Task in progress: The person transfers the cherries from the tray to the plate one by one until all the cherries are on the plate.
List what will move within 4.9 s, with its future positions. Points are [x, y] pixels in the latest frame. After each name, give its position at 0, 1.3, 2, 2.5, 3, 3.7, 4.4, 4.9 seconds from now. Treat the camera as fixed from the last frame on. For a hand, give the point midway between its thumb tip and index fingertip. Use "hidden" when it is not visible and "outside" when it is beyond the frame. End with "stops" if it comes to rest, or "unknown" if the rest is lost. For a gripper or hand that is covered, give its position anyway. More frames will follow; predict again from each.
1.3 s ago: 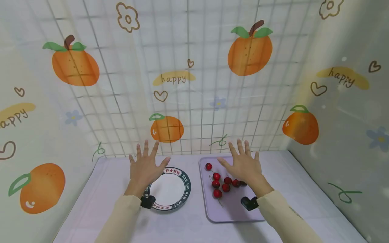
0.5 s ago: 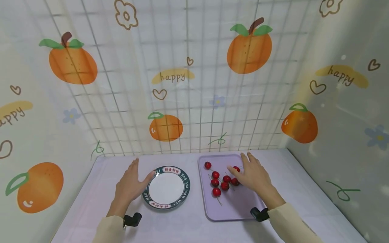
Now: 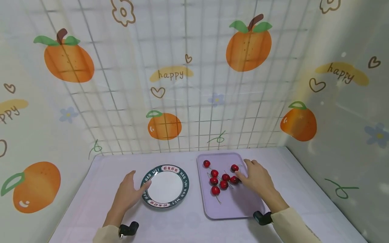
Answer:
dark maroon cherry: hidden [241, 178] [241, 177] [243, 176] [244, 174] [239, 170] [226, 167] [213, 167]
left hand: [156, 173] [163, 188] stops
right hand: [251, 165] [253, 175] [250, 177] [251, 176] [252, 175] [248, 170] [236, 167] [223, 166]

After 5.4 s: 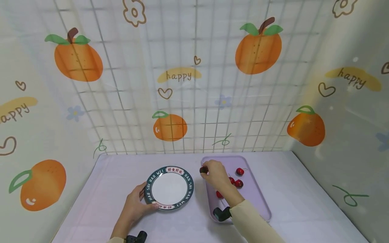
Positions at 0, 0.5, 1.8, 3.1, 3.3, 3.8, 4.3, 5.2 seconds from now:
dark maroon cherry: [204, 170] [190, 173] [181, 188] stops
right hand: [214, 169] [201, 171] [193, 185] [232, 170] [241, 171] [252, 182] [252, 187] [247, 185]

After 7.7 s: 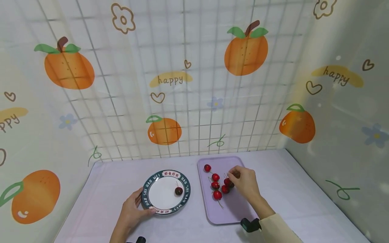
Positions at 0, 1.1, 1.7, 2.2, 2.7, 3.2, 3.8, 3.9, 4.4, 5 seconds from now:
red cherry: [228, 182] [192, 188] [177, 195] stops
right hand: [239, 172] [204, 176] [190, 185] [187, 187] [193, 187] [204, 182] [227, 174] [231, 173] [244, 173] [243, 179]

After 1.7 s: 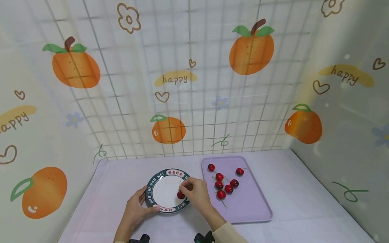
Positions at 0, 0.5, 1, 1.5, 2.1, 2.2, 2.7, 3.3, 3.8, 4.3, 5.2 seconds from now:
right hand: [194, 184] [191, 186] [197, 186] [208, 182] [231, 174] [235, 173] [248, 173] [247, 179] [246, 180] [245, 180] [246, 174]

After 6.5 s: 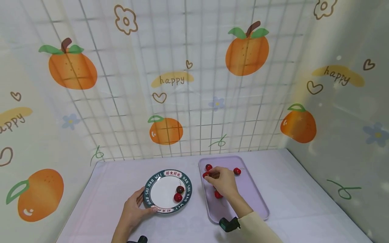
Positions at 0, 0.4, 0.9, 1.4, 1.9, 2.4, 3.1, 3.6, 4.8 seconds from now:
dark red cherry: [206, 175] [194, 179] [180, 190] [173, 199] [172, 202] stops
right hand: [219, 173] [206, 177] [194, 187] [187, 195] [185, 200] [185, 201] [194, 189] [220, 174] [237, 185]

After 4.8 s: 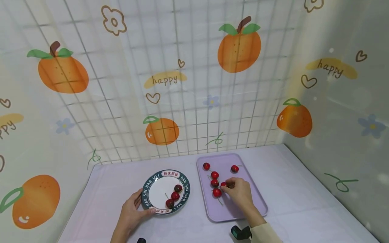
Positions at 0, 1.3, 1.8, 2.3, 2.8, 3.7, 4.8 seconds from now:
red cherry: [224, 186] [220, 174] [205, 175] [185, 181] [167, 188] [163, 197] [162, 197]
right hand: [235, 182] [232, 171] [217, 172] [197, 178] [180, 184] [177, 193] [200, 179]

